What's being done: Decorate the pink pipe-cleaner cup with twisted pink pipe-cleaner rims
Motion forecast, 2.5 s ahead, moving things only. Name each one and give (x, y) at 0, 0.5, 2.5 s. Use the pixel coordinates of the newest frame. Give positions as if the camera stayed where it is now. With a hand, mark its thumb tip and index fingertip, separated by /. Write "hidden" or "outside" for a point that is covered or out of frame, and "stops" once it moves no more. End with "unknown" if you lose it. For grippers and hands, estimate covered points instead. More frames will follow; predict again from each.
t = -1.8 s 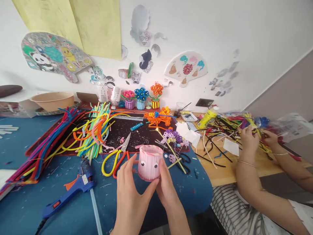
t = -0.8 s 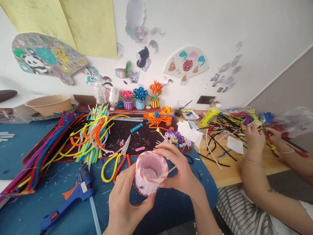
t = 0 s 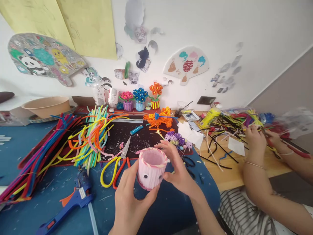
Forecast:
pink pipe-cleaner cup with googly eyes: (152, 168) (150, 162) (139, 149)
right hand: (165, 180)/(160, 146) (149, 168)/(149, 155) (170, 163)/(172, 153)

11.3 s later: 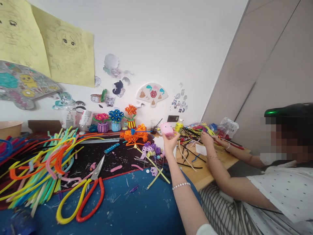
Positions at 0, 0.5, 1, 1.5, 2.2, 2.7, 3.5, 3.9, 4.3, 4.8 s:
pink pipe-cleaner cup with googly eyes: (167, 129) (160, 127) (127, 158) (120, 149) (122, 154) stops
lilac pipe-cleaner flower: hidden hidden hidden hidden hidden hidden (153, 141) (147, 147) (132, 122) (125, 132)
dark purple pipe-cleaner flower: (157, 151) (157, 151) (157, 151) (157, 151) (157, 151) (160, 147) (163, 142) (163, 142) (141, 128) (138, 139)
lilac pipe-cleaner flower: hidden hidden hidden hidden hidden hidden hidden (155, 137) (141, 147) (115, 165)
right hand: (163, 133)/(172, 131) (158, 135)/(167, 131) (120, 168)/(130, 153) (133, 160)/(140, 147) (136, 159)/(135, 150) (150, 157)/(153, 153) (156, 147)/(158, 150) (153, 145)/(152, 148) (131, 131)/(130, 135) (123, 139)/(122, 138)

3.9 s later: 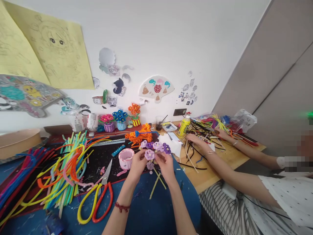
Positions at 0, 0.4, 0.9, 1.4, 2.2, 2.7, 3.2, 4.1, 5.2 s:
lilac pipe-cleaner flower: (150, 155) (134, 133) (128, 143) (119, 145) (122, 143) (120, 147) (120, 146) (114, 163) (117, 161)
dark purple pipe-cleaner flower: (166, 149) (144, 136) (141, 146) (141, 144) (137, 146) (133, 148) (125, 161) (158, 148) hidden
lilac pipe-cleaner flower: (157, 146) (143, 158) (120, 178) (120, 178) (120, 178) (120, 178) (120, 178) hidden hidden
left hand: (152, 153)/(151, 155) (131, 143)/(132, 139) (124, 151)/(125, 153) (115, 150)/(116, 153) (122, 151)/(124, 153) (118, 151)/(121, 153) (123, 152)/(120, 155) (138, 143)/(139, 137) (110, 143)/(114, 143)
right hand: (155, 155)/(155, 155) (133, 142)/(132, 145) (126, 148)/(126, 146) (126, 152)/(127, 152) (130, 151)/(131, 153) (131, 154)/(131, 156) (125, 163)/(125, 148) (149, 147)/(149, 151) (140, 164)/(136, 164)

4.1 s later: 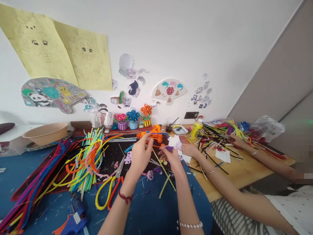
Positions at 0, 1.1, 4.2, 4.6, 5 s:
left hand: (151, 141)/(152, 136) (128, 138)/(131, 139) (17, 203)/(13, 204) (30, 198)/(21, 199) (87, 166)/(82, 165)
right hand: (161, 147)/(160, 151) (152, 161)/(149, 161) unknown

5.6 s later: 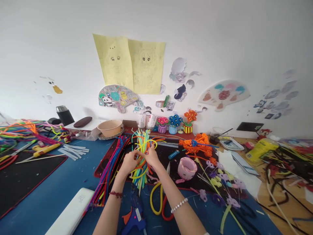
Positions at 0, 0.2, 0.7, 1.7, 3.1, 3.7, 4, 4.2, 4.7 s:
bundle of green, yellow and orange pipe cleaners: (142, 157) (142, 158) (143, 158) (152, 152) (142, 154) (139, 155) stops
left hand: (142, 157)/(140, 155) (136, 155)/(133, 152) (145, 156)/(143, 154) (141, 153)/(138, 151) (147, 150)/(143, 148) (137, 149)/(135, 147) (136, 147)/(134, 146) (134, 147)/(132, 146) (130, 147)/(127, 144)
right hand: (142, 154)/(150, 143) (149, 157)/(152, 145) (144, 150)/(151, 145) (151, 146)/(150, 146) (184, 189)/(182, 194) (144, 156)/(144, 153) (141, 157)/(144, 152) (146, 150)/(146, 150) (147, 151)/(147, 151)

